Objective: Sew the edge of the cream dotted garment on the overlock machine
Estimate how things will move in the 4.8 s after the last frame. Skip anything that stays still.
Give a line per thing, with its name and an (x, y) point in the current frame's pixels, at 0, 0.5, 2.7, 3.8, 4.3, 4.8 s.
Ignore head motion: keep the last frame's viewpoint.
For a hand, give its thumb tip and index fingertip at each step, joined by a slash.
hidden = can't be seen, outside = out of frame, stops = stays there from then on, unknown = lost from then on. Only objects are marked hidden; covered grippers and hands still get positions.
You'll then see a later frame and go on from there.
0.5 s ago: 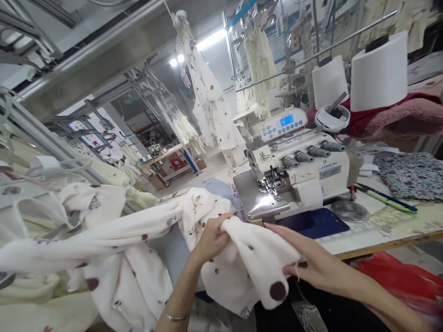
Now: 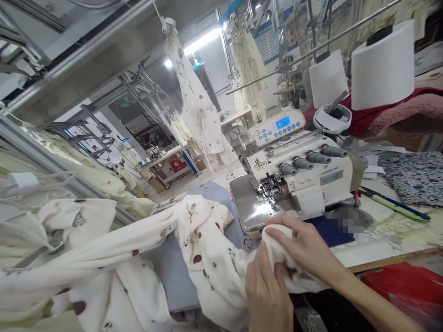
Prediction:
cream dotted garment: (215, 254) (221, 247) (202, 235) stops
white elastic band: hidden hidden outside (312, 245) (291, 240) (273, 222)
left hand: (280, 274)/(268, 245) (235, 221)/(241, 230) (44, 203)/(47, 194) (310, 250)/(313, 253) (274, 225)/(275, 242) (268, 214)/(269, 229)
right hand: (268, 228)/(265, 226) (281, 242)/(278, 243) unknown

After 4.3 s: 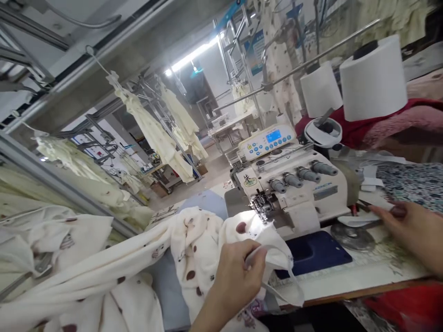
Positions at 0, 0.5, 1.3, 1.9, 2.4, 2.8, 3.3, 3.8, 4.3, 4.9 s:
cream dotted garment: (201, 254) (201, 254) (207, 254) (210, 251) (211, 252) (209, 252) (211, 244) (208, 245) (208, 246) (207, 257)
white elastic band: (280, 267) (263, 246) (267, 240) (264, 228) (265, 227) (263, 224) (261, 223) (266, 221) (257, 216) (271, 228)
left hand: (263, 250)/(264, 269) (257, 237)/(258, 254) (256, 219)/(259, 222) (253, 215)/(256, 219) (251, 215)/(242, 219) (252, 212)/(243, 216) (246, 210)/(241, 213) (250, 213)/(244, 215) (240, 221)/(249, 218) (260, 234)/(269, 232)

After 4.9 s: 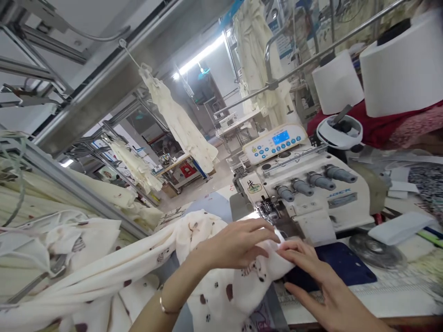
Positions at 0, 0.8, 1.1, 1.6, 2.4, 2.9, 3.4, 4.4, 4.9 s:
cream dotted garment: (211, 263) (210, 249) (213, 248) (206, 243) (207, 251) (207, 237) (209, 255) (206, 250) (208, 256)
white elastic band: (277, 240) (278, 247) (273, 239) (269, 243) (279, 248) (272, 240) (280, 251) (274, 246) (281, 252)
left hand: (265, 246)/(275, 244) (254, 258)/(272, 251) (250, 246)/(268, 239) (257, 289)/(254, 283) (253, 249)/(267, 241) (278, 279)/(259, 273) (266, 274)/(272, 253) (269, 290)/(269, 294) (258, 260)/(270, 253)
right hand: (286, 275)/(278, 248) (312, 292)/(288, 278) (298, 270)/(279, 260) (292, 251)/(272, 242) (316, 295)/(284, 279) (300, 257)/(280, 242) (321, 301)/(289, 286) (311, 273)/(283, 254) (325, 313)/(290, 292)

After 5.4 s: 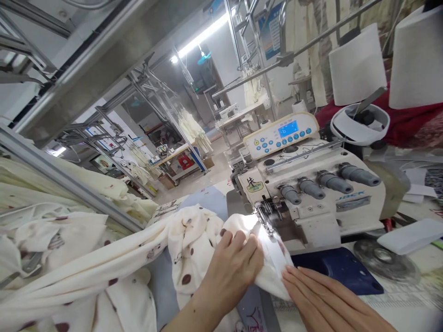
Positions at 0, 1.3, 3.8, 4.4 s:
cream dotted garment: (201, 251) (199, 245) (177, 263) (166, 265)
white elastic band: (274, 251) (267, 238) hidden hidden
left hand: (253, 253)/(258, 246) (253, 254)/(257, 250) (212, 312)/(211, 270) outside/(232, 329)
right hand: (319, 308)/(285, 290) (294, 266)/(276, 259) outside (250, 330)/(246, 303)

